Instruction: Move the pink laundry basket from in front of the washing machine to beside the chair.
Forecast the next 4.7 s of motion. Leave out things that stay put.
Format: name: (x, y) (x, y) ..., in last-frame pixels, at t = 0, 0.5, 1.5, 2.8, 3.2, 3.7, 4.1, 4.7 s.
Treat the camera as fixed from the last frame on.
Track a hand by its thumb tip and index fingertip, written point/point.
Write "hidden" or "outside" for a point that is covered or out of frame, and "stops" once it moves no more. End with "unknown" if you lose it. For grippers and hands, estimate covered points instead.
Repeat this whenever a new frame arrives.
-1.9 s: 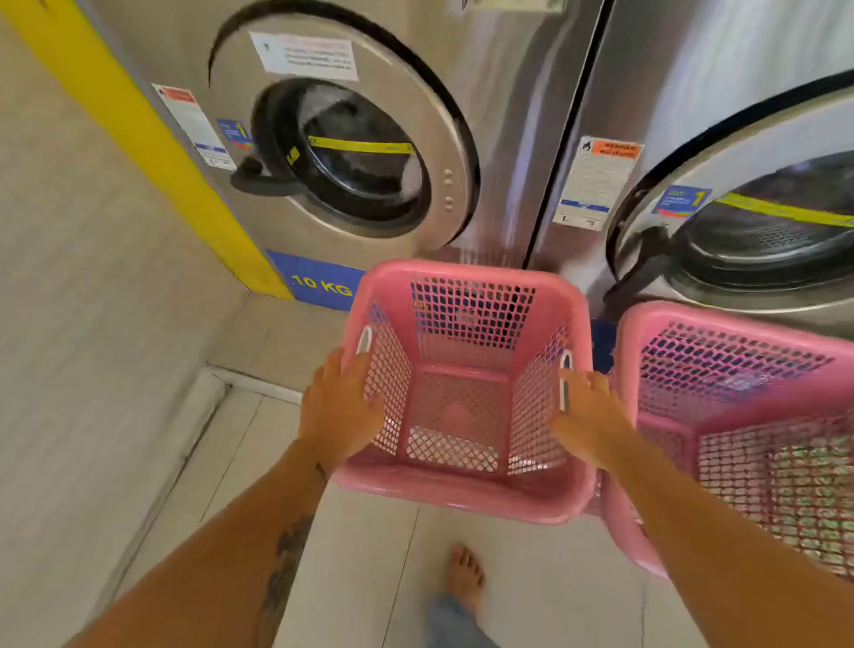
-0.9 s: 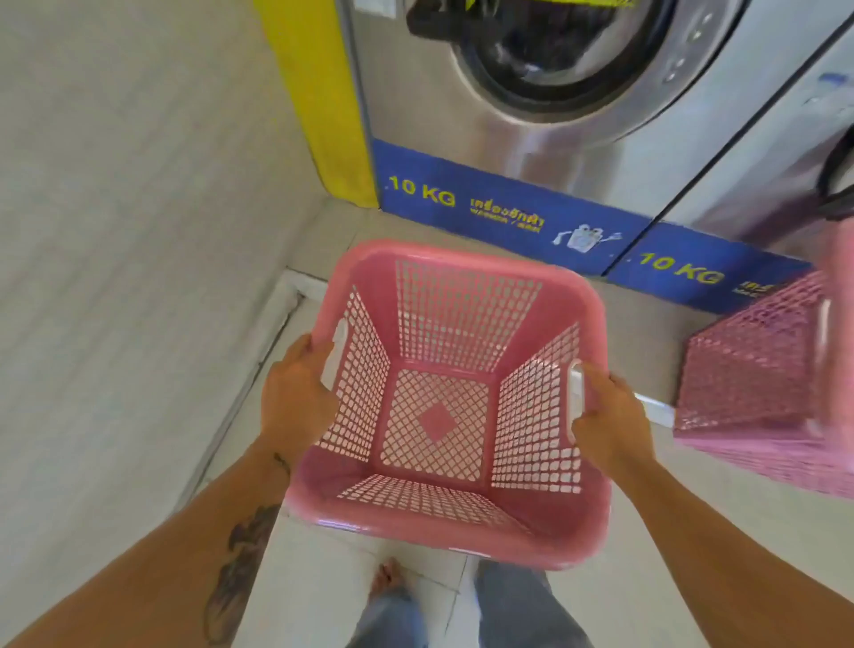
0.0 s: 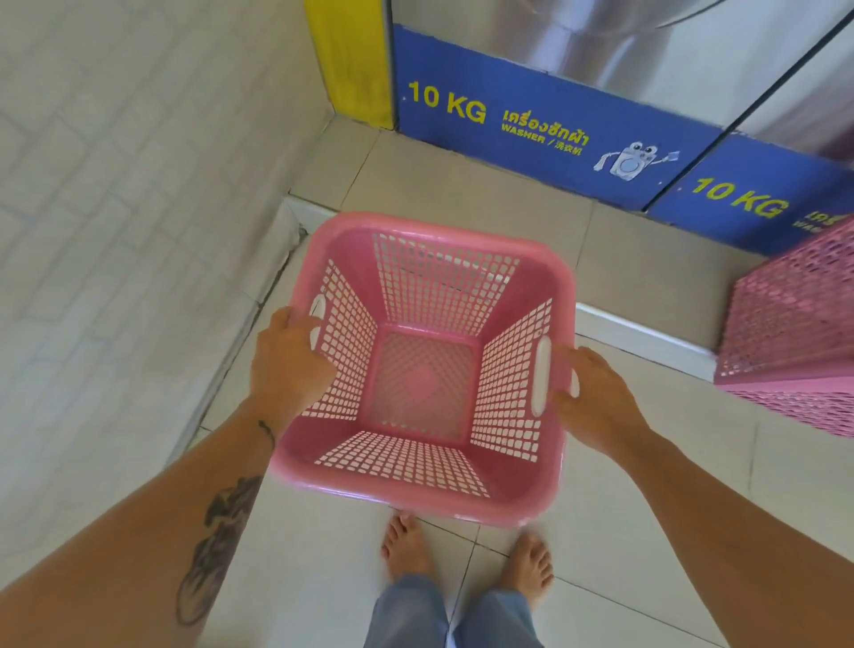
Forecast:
pink laundry basket: (427, 371) (388, 342) stops
pink laundry basket: (794, 334) (794, 334) outside (667, 438) (691, 458) (682, 431) stops
left hand: (320, 355)/(326, 314) (644, 281)/(682, 255) outside (631, 449)/(659, 391) (717, 470)/(713, 420) outside outside outside
right hand: (560, 389)/(553, 342) outside outside outside outside outside outside outside

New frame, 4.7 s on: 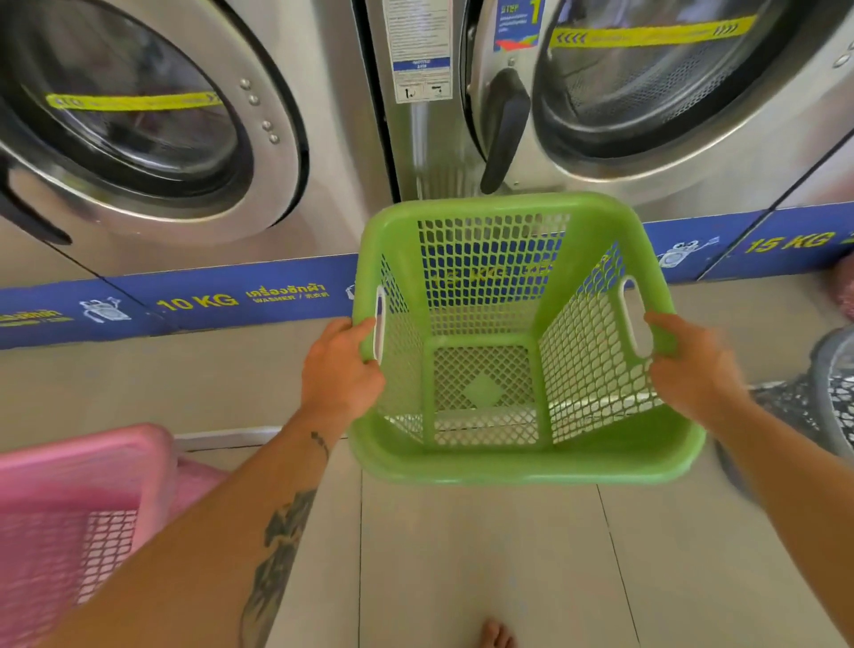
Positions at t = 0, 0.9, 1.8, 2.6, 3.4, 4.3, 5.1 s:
green laundry basket: (507, 350) (421, 522) (423, 521) (404, 462) (404, 462) hidden hidden
left hand: (365, 363)/(369, 319) (197, 621)/(207, 559) outside/(248, 598) unknown
right hand: (662, 366)/(646, 319) (539, 630)/(518, 549) (499, 625)/(508, 565) outside outside outside outside

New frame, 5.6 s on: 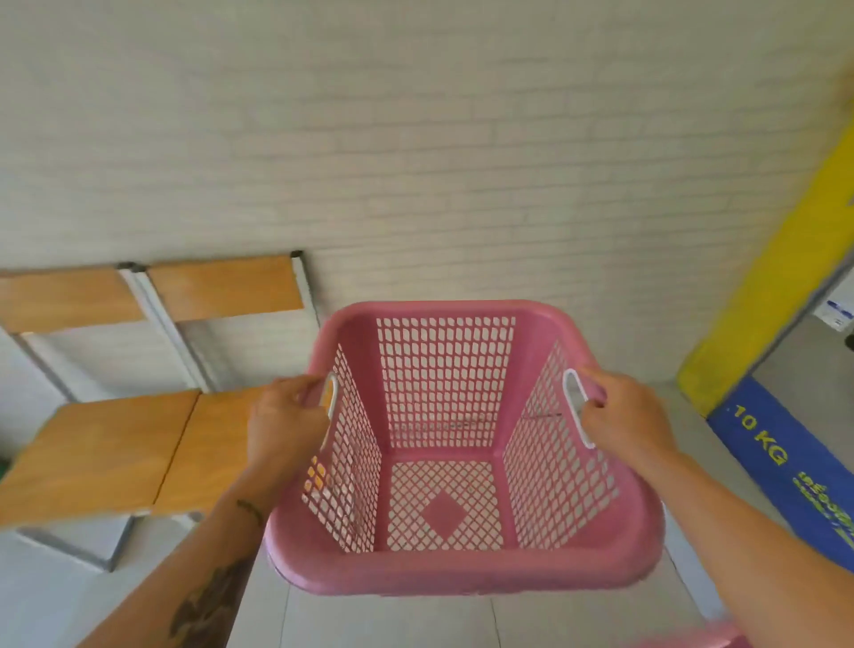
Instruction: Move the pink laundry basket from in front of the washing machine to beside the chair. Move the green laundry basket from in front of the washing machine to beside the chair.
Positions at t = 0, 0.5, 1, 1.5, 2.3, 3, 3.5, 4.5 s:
pink laundry basket: (456, 457) (142, 538) outside outside outside outside (5, 518) (5, 518)
left hand: (315, 403)/(321, 375) outside outside outside outside outside outside outside
right hand: (593, 407)/(575, 370) (174, 454)/(163, 411) outside outside outside outside outside outside

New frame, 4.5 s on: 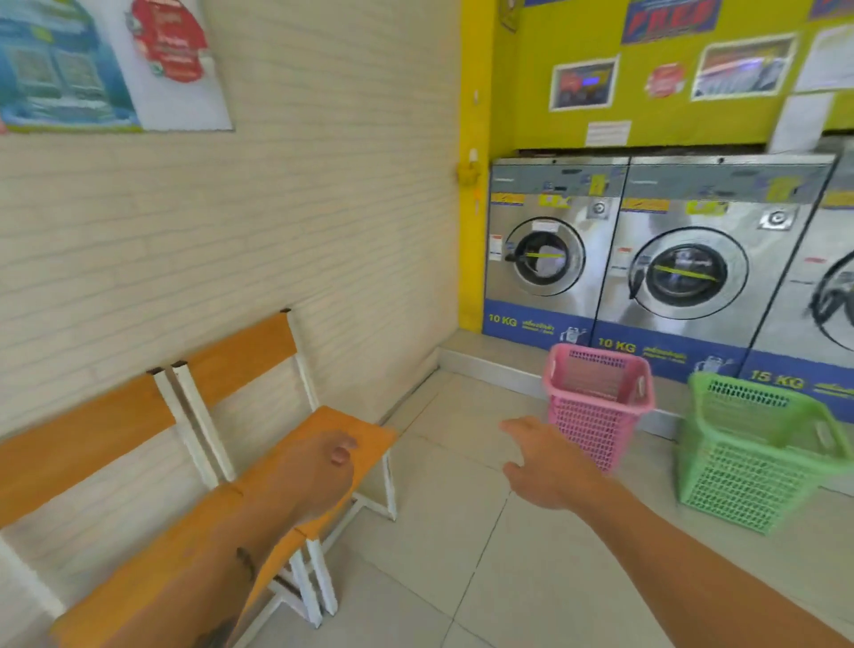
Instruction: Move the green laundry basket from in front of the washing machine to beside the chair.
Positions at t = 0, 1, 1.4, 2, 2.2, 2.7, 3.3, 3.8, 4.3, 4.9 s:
pink laundry basket: (596, 401) (596, 401) (596, 401) (596, 401) (595, 400) (594, 401) (574, 352) (515, 376) (406, 515) outside
left hand: (352, 444)/(375, 440) (598, 311)/(593, 310) (599, 309)/(590, 300) (584, 336)/(574, 329) (572, 358)/(568, 349) (558, 358)/(554, 352) (537, 321)/(529, 314) (496, 365)/(477, 360) (366, 564)/(328, 585) outside
right hand: (517, 456)/(513, 418) (687, 333)/(686, 319) (671, 321)/(670, 316) (656, 354)/(653, 350) (648, 375)/(647, 370) (642, 372)/(641, 365) (627, 307)/(610, 293) (552, 313)/(529, 298) (438, 398)/(398, 386) (166, 474)/(115, 461)

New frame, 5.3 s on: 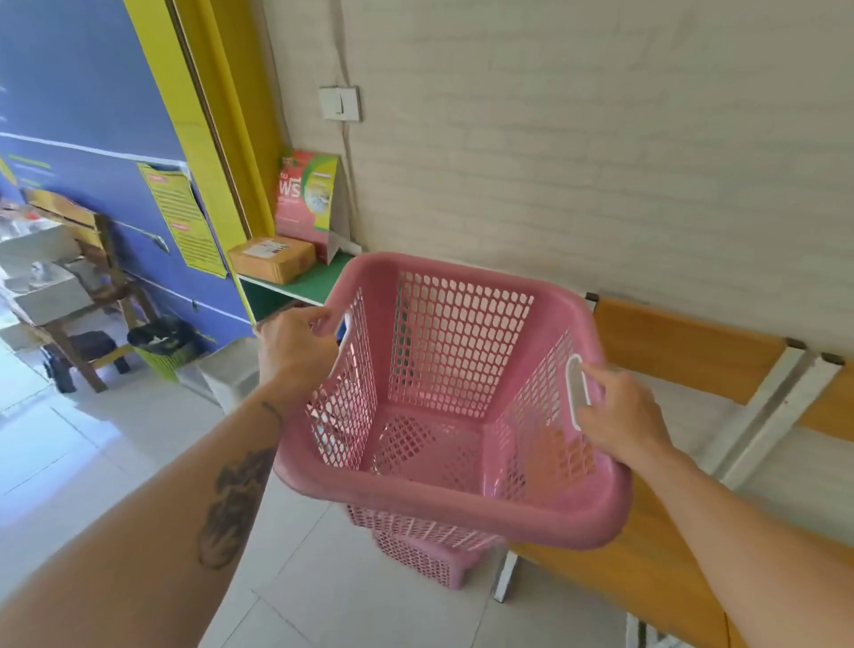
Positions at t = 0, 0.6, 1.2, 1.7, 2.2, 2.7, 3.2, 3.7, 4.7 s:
pink laundry basket: (447, 408) (424, 396) (432, 447) (428, 462) stops
left hand: (329, 331)/(334, 307) (354, 343)/(359, 330) (374, 416)/(378, 410) (381, 398)/(392, 396) (379, 376)/(397, 373) (600, 505)/(626, 490) unknown
right hand: (581, 393)/(583, 358) (518, 419)/(525, 387) (492, 476)/(503, 450) (490, 444)/(496, 428) (521, 483)/(551, 459) outside unknown

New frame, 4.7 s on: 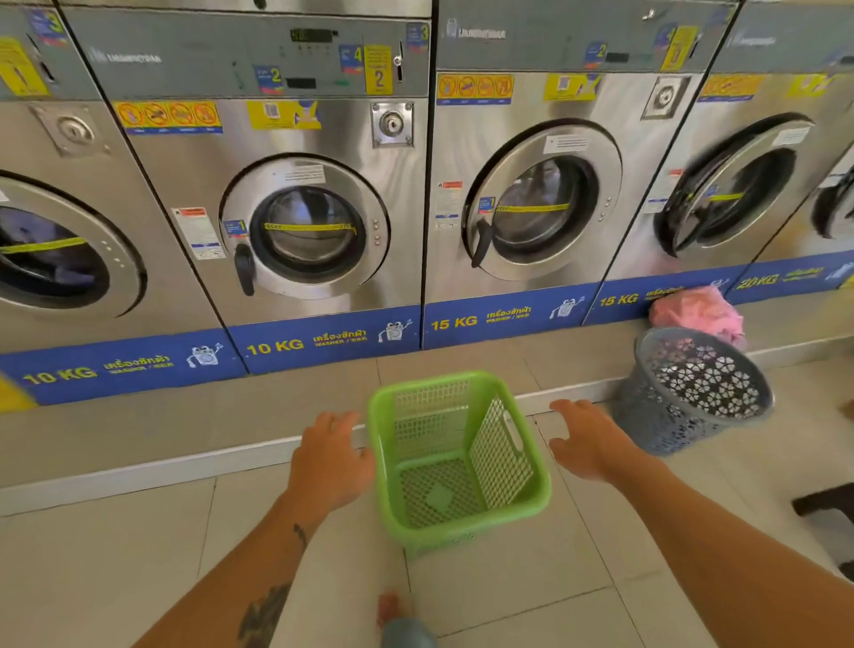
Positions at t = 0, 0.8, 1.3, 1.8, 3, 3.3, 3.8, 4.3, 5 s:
green laundry basket: (451, 461) (449, 463) (437, 475) (345, 516) hidden hidden hidden hidden hidden
left hand: (367, 445)/(358, 412) (386, 465)/(383, 438) (360, 472)/(355, 440) outside/(143, 631) unknown
right hand: (552, 440)/(553, 402) (515, 447)/(513, 425) (508, 441)/(502, 420) (404, 411)/(369, 389) unknown

